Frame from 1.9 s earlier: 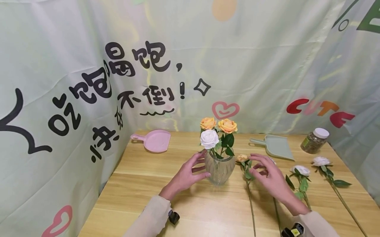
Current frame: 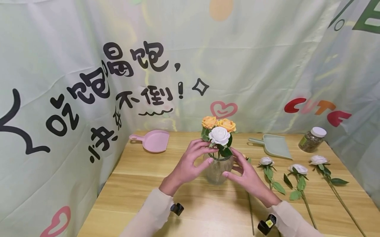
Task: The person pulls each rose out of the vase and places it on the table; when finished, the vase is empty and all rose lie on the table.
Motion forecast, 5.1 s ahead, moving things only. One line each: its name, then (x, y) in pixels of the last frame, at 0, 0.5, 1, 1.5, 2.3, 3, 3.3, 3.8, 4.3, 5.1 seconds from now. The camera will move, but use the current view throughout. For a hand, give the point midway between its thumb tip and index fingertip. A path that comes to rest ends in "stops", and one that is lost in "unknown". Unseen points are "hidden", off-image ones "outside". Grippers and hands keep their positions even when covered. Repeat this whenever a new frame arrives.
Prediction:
white rose: (219, 141) (218, 141) (199, 130) (187, 121) (178, 137) (189, 163) (189, 164) stops
left hand: (218, 157) (223, 156) (207, 142) (198, 127) (183, 138) (193, 167) (191, 168) (193, 147) (213, 145) (218, 138)

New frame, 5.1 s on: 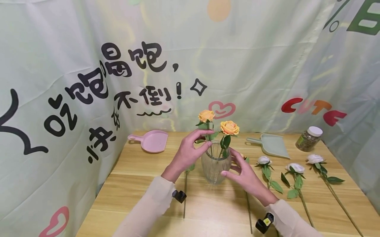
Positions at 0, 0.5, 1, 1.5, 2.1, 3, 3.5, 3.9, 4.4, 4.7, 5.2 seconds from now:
orange rose with light leaves: (208, 128) (207, 123) (205, 122) (198, 116) (160, 100) (162, 161) (163, 170) stops
left hand: (216, 138) (215, 134) (213, 132) (208, 127) (174, 107) (168, 166) (171, 177) (171, 175) (169, 171) stops

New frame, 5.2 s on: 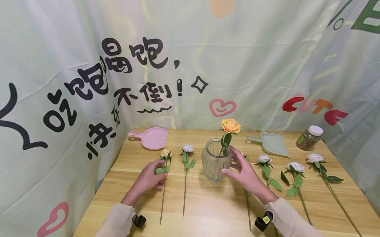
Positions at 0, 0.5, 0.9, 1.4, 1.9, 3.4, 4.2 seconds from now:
orange rose with dark leaves: (227, 136) (227, 136) (227, 136) (227, 136) (227, 137) (172, 94) (131, 133)
left hand: (169, 169) (161, 157) (180, 143) (217, 142) (233, 148) (181, 99) (136, 136)

